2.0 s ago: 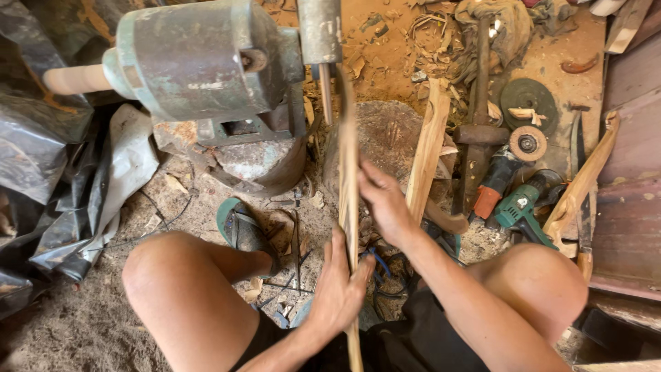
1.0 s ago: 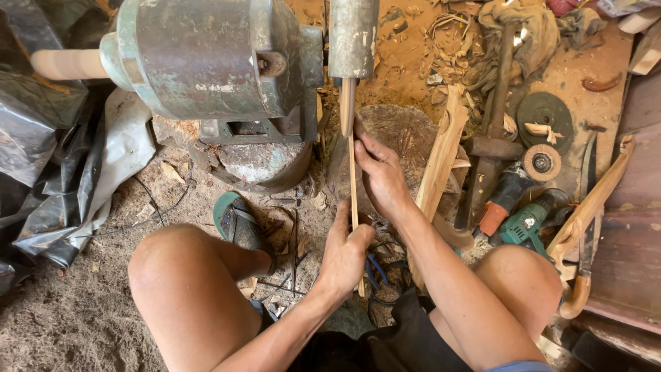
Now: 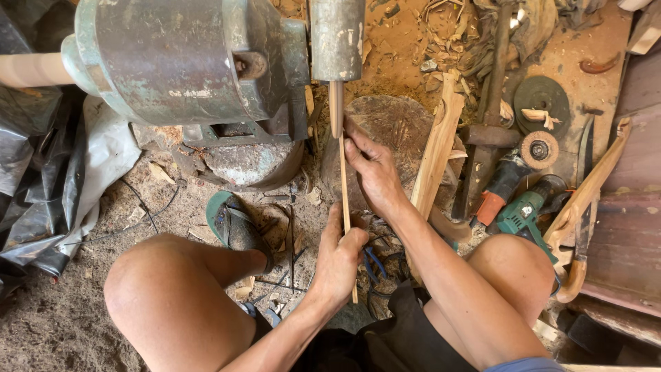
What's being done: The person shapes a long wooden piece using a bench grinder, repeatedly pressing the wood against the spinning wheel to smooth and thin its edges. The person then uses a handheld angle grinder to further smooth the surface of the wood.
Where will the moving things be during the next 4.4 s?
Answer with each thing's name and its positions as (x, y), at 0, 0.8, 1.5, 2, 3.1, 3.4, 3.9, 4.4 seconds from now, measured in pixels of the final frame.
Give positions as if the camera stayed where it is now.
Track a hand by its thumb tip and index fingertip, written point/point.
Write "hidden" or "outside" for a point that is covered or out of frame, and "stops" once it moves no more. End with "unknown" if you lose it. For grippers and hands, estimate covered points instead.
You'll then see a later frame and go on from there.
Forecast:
long flat wooden piece with dark streaks: (343, 165) (346, 220) (348, 151) (352, 128) (344, 105) (350, 102) stops
left hand: (362, 236)/(341, 201) (369, 290)/(342, 256) (368, 215)/(338, 184) (373, 184)/(349, 167) (346, 208)/(352, 193) (349, 186)/(354, 176) (347, 163)/(354, 156) (346, 175)/(351, 165)
right hand: (347, 147)/(337, 130) (350, 201)/(342, 174) (350, 123)/(346, 101) (361, 101)/(342, 99) (356, 101)/(345, 93) (350, 92)/(358, 85) (361, 78)/(350, 81) (349, 81)/(342, 83)

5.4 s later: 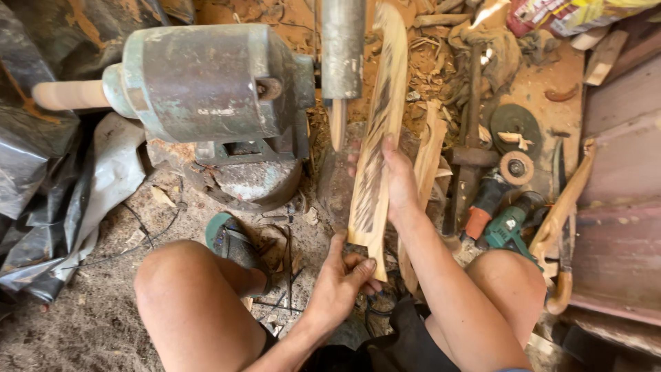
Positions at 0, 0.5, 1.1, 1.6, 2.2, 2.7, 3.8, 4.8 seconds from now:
long flat wooden piece with dark streaks: (378, 145) (385, 195) (397, 168) (360, 132) (348, 123) (349, 130) stops
left hand: (368, 264)/(347, 233) (169, 266)/(176, 245) (383, 277)/(373, 254) (362, 230)/(363, 214) (345, 179)/(349, 168) (345, 172)/(350, 158) (340, 182)/(346, 169) (343, 183)/(348, 177)
right hand: (387, 134)/(361, 137) (372, 192)/(383, 181) (423, 156)/(385, 146) (376, 123)/(357, 127) (358, 104)/(347, 103) (358, 104)/(346, 109) (364, 108)/(353, 104) (348, 108)/(338, 120)

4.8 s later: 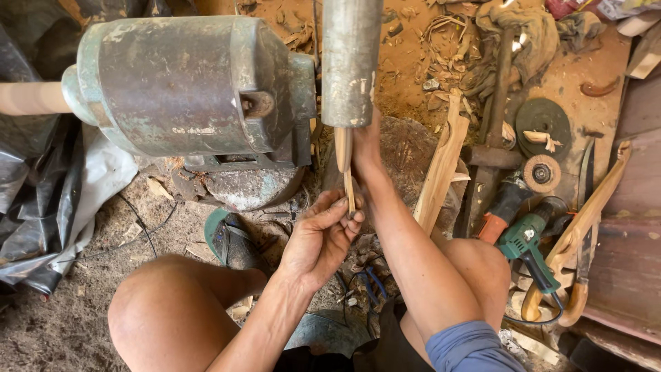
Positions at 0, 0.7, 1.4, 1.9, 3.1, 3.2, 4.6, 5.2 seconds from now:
long flat wooden piece with dark streaks: (348, 129) (348, 129) (357, 130) (361, 129) (357, 153) (378, 152) (360, 131) (358, 127)
left hand: (343, 201)/(349, 191) (348, 250)/(354, 230) (341, 204)/(346, 190) (341, 192)/(344, 174) (365, 261)/(357, 234) (374, 274)/(347, 233) (344, 195)/(347, 176) (339, 189)/(347, 171)
right hand: (353, 102)/(341, 114) (357, 124)/(348, 115) (376, 100)/(364, 98) (377, 100)/(364, 101) (376, 135)/(351, 150) (405, 130)/(370, 142) (357, 108)/(358, 104) (374, 100)/(356, 100)

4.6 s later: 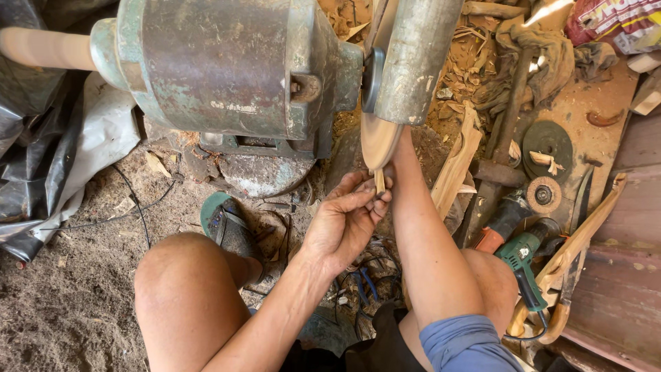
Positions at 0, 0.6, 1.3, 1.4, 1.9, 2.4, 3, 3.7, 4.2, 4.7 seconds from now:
long flat wooden piece with dark streaks: (381, 129) (378, 125) (380, 129) (380, 129) (371, 124) (371, 148) (417, 163) (383, 155) (371, 145) (366, 187)
left hand: (369, 191)/(371, 172) (363, 185)/(372, 167) (352, 176)/(370, 172) (353, 181)/(372, 176) (380, 220)/(379, 228) (380, 269)/(374, 274) (371, 311)/(355, 293) (407, 231)/(358, 194) (397, 221)/(374, 182) (390, 274)/(378, 237)
right hand: (375, 106)/(375, 102) (392, 100)/(372, 98) (386, 68)/(370, 76) (383, 72)/(366, 85) (375, 106)/(358, 106) (372, 134)/(365, 121) (454, 152)/(411, 132) (403, 120)/(386, 111) (381, 104)/(359, 113) (380, 148)/(372, 127)

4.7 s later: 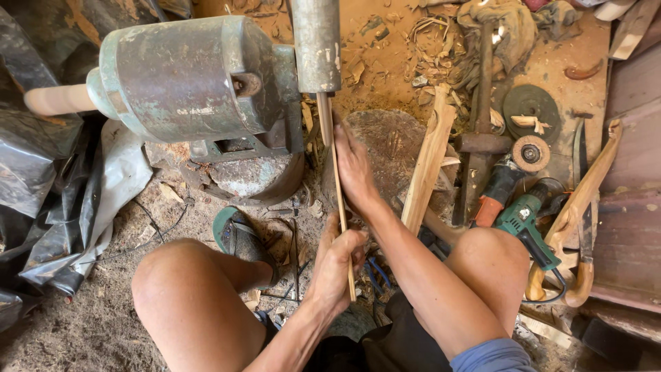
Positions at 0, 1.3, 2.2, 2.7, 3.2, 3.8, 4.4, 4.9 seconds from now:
long flat wooden piece with dark streaks: (336, 170) (345, 255) (371, 186) (401, 200) (395, 191) (343, 137) (335, 157) (342, 223)
left hand: (361, 241)/(353, 214) (375, 333)/(356, 286) (376, 232)/(400, 248) (404, 247)/(416, 252) (389, 233)/(404, 233) (336, 172)/(332, 167) (338, 193)/(346, 197) (346, 266)/(356, 270)
right hand: (342, 134)/(339, 121) (346, 206)/(338, 179) (375, 138)/(362, 134) (391, 128)/(372, 125) (382, 121)/(365, 123) (345, 75)/(333, 88) (340, 97)/(324, 97) (341, 155)/(338, 143)

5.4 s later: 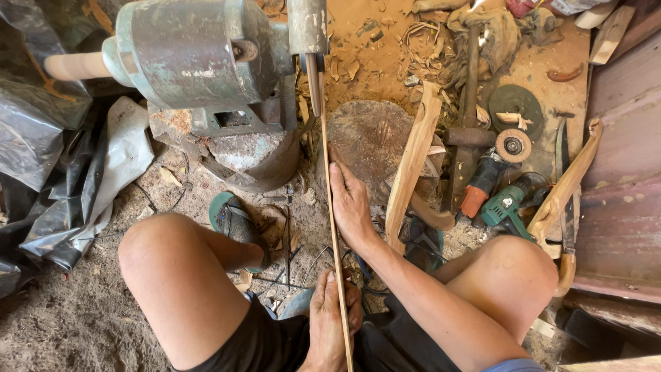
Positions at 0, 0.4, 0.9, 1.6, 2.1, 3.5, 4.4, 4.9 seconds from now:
long flat wooden piece with dark streaks: (334, 227) (339, 220) (408, 162) (344, 197) (335, 189) (344, 188) (339, 185) (338, 190)
left hand: (333, 274)/(346, 280) (332, 293)/(345, 282) (350, 263)/(322, 233) (344, 242)/(326, 203) (342, 238)/(325, 200) (351, 232)/(330, 195) (349, 230)/(349, 207) (355, 214)/(322, 186)
right hand: (335, 174)/(331, 165) (350, 183)/(332, 168) (426, 155)/(409, 135) (364, 139)/(347, 130) (337, 128)/(331, 113) (349, 131)/(342, 114) (339, 120)/(334, 101) (339, 126)/(336, 105)

